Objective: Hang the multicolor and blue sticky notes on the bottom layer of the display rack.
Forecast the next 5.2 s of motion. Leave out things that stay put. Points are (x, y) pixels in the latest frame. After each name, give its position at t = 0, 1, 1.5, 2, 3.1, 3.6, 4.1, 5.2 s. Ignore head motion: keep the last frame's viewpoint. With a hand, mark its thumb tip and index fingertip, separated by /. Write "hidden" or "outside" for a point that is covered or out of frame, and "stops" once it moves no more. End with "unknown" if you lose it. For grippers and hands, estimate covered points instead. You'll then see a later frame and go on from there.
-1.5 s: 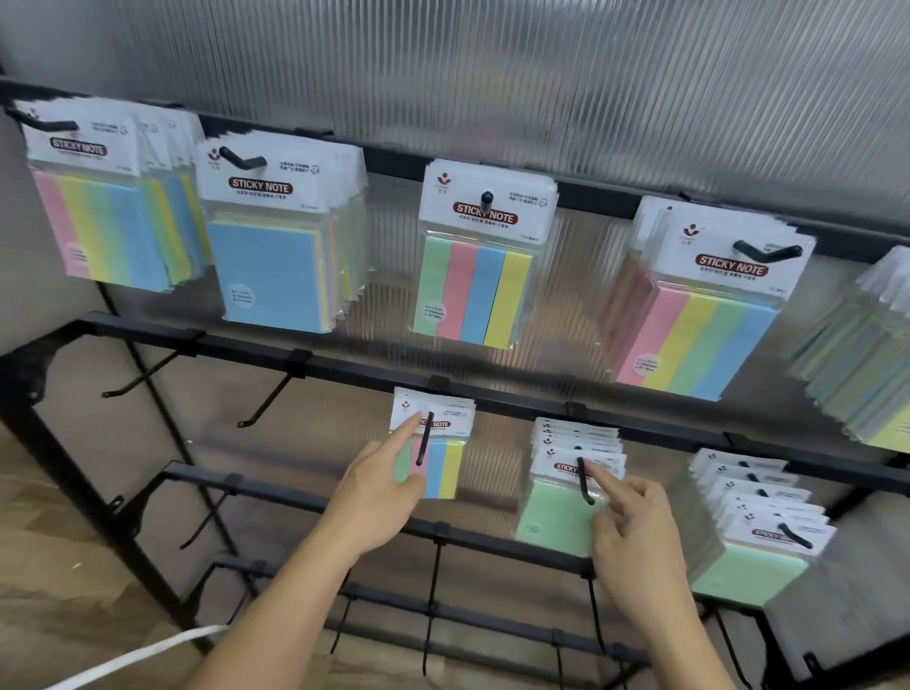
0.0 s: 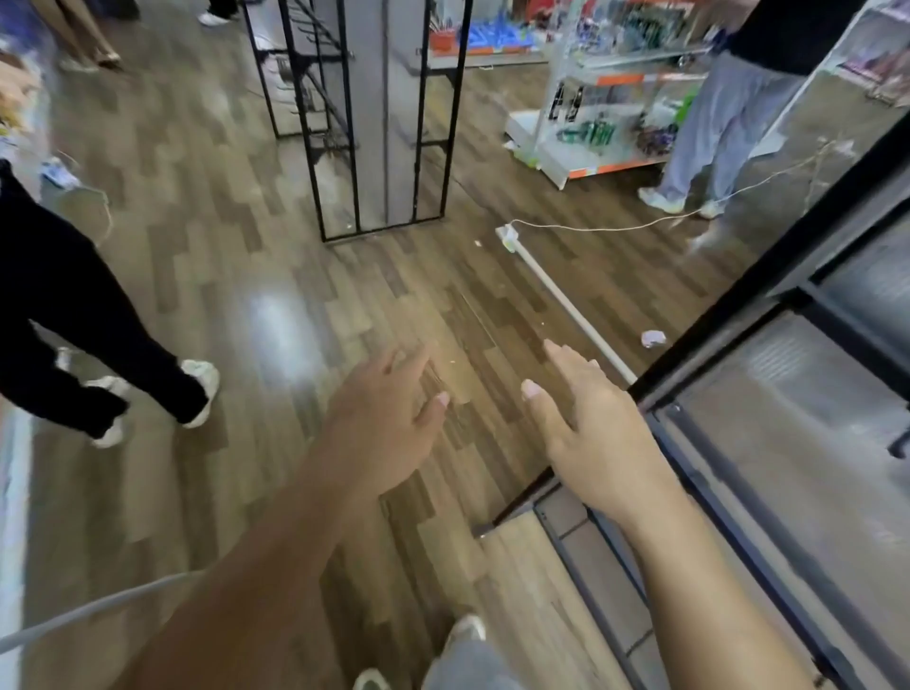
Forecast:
left hand: (444, 387)/(429, 326) (292, 51)/(280, 37) outside outside outside outside outside outside
right hand: (528, 382)/(546, 332) (338, 40)/(354, 31) outside outside outside outside outside outside

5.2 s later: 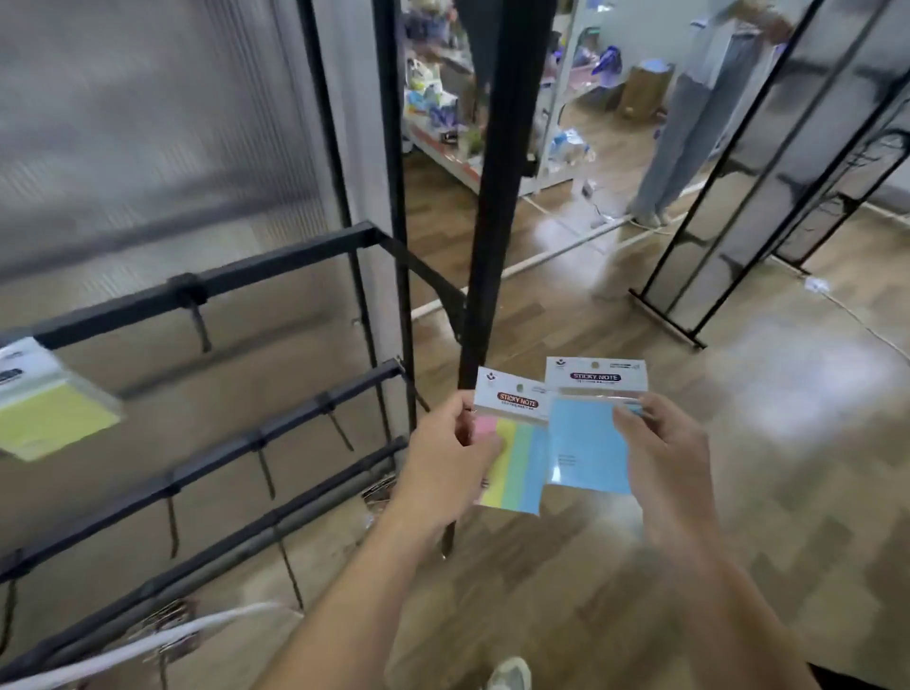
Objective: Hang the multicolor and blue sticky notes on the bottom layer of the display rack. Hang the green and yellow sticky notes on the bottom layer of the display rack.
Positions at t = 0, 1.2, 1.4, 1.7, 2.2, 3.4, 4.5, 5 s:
multicolor striped sticky note pack: (509, 442) (905, 193) outside outside outside outside outside outside
blue sticky note pack: (594, 427) outside outside outside outside outside outside outside
left hand: (489, 435)/(505, 413) (893, 189)/(898, 177) outside outside outside outside outside outside
right hand: (617, 410)/(602, 403) outside outside outside outside outside outside outside

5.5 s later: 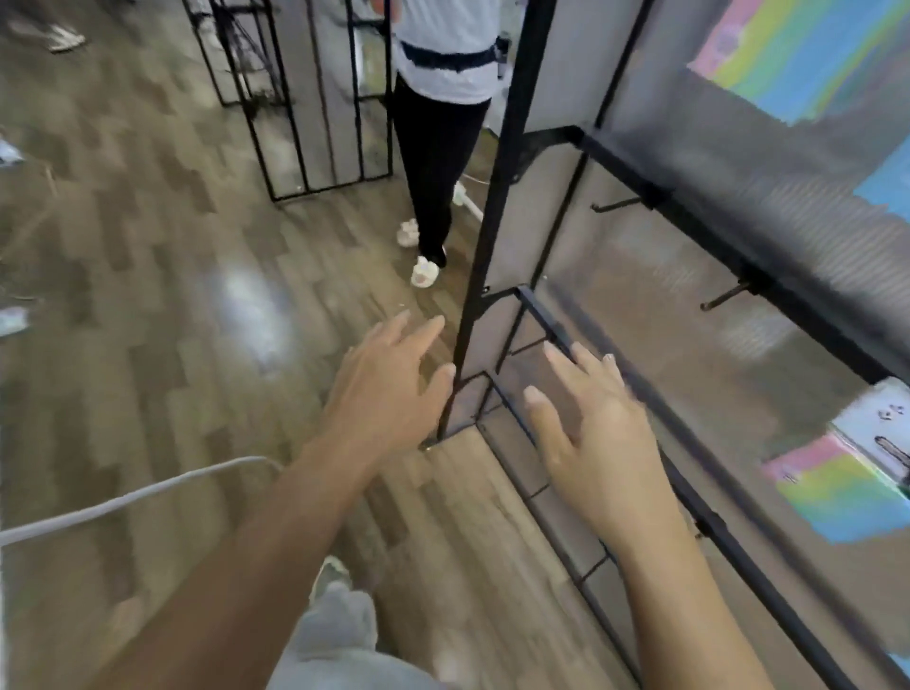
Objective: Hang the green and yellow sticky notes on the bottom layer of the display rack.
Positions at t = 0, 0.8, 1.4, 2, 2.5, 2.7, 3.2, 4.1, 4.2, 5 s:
left hand: (446, 360)/(437, 306) (176, 158)/(165, 142) (98, 5)/outside outside outside outside outside outside outside outside
right hand: (532, 387)/(542, 332) (231, 134)/(243, 121) outside outside outside outside outside outside outside outside

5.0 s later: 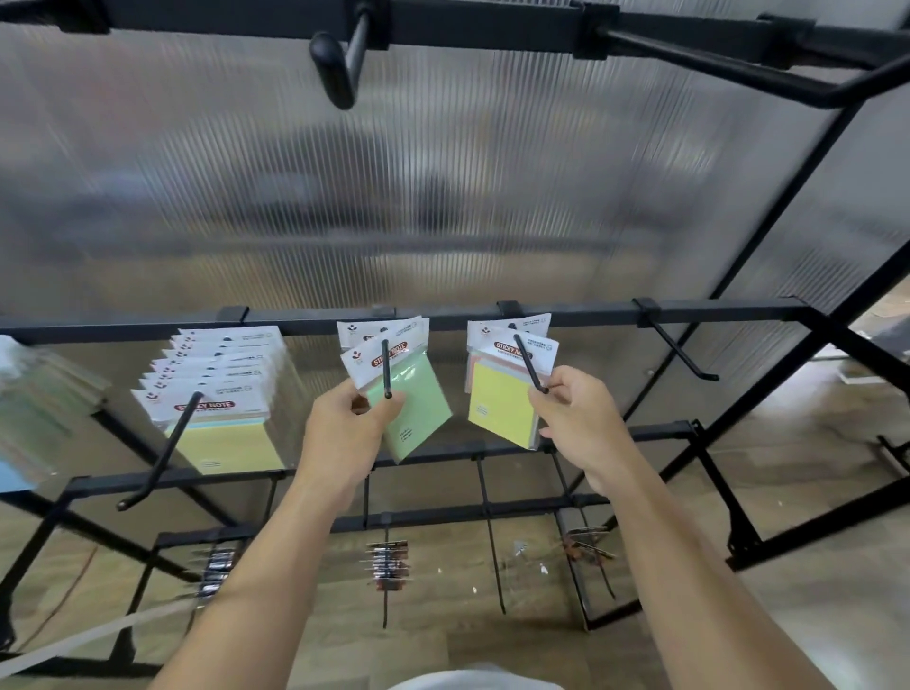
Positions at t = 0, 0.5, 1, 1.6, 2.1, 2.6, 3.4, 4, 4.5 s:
green split sticky note pack: (401, 390) (405, 416) (433, 450) (488, 464) (638, 471) outside outside outside outside
yellow sticky note pack: (508, 386) (515, 415) (547, 456) (671, 536) (864, 573) outside outside outside outside
left hand: (397, 389)/(400, 385) (403, 414)/(408, 394) (423, 446)/(437, 425) (482, 461)/(496, 448) (648, 463)/(668, 455) outside outside outside outside
right hand: (531, 385)/(524, 387) (533, 416)/(520, 408) (563, 452)/(541, 431) (701, 536)/(678, 510) (907, 574)/(881, 537) outside outside outside outside

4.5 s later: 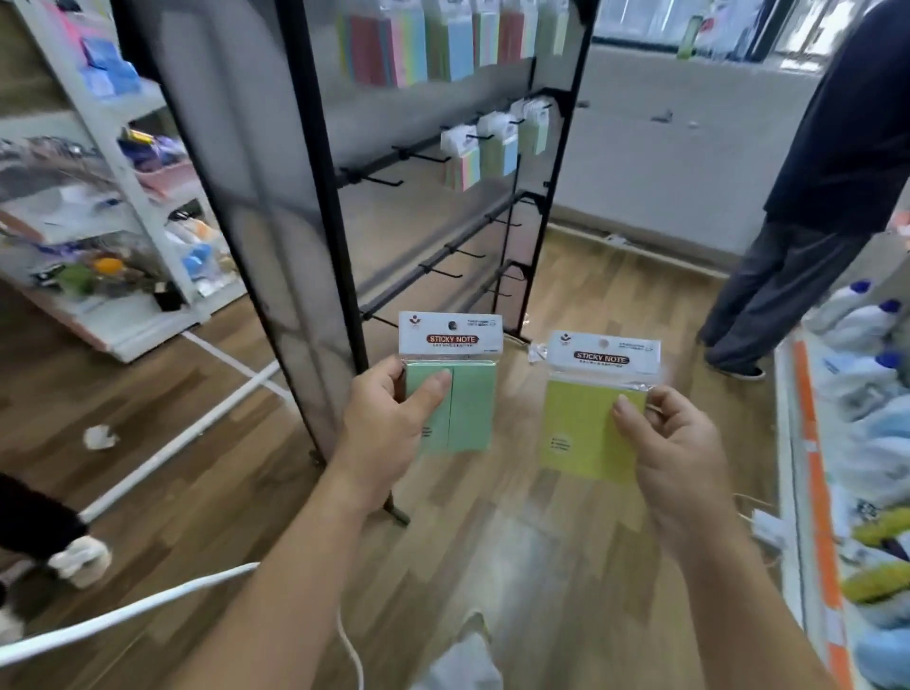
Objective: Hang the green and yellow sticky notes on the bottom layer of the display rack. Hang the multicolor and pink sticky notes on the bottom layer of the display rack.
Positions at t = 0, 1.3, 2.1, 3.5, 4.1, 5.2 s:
green split sticky note pack: (449, 383) (522, 149) (518, 138) (497, 146) (482, 147) (489, 142)
yellow sticky note pack: (597, 407) (553, 150) (527, 141) (521, 146) (511, 146) hidden
left hand: (443, 373)/(446, 357) (507, 158)/(508, 134) (500, 156)/(492, 127) (482, 158)/(462, 141) (470, 159)/(452, 158) (483, 254)/(461, 265)
right hand: (611, 398)/(608, 393) (553, 148)/(546, 127) (527, 134)/(518, 116) (520, 137)/(507, 125) (512, 138)/(504, 126) (487, 208)/(461, 211)

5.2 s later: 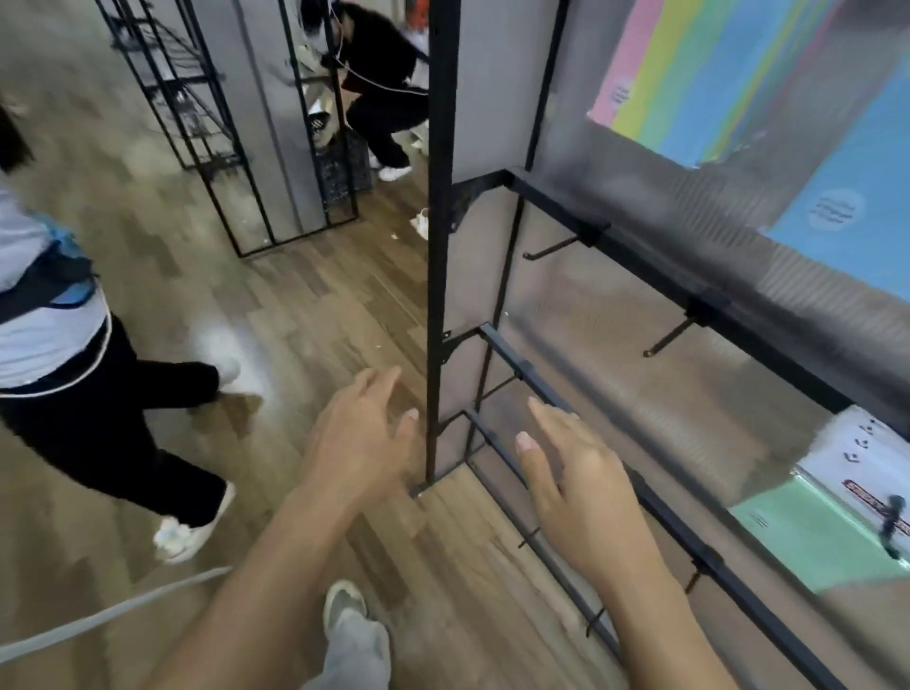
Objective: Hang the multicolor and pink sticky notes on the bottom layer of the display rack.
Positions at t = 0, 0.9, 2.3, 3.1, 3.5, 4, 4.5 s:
left hand: (413, 403)/(396, 358) (219, 164)/(208, 152) outside outside outside outside outside
right hand: (523, 436)/(531, 392) (264, 156)/(278, 157) outside outside outside outside outside

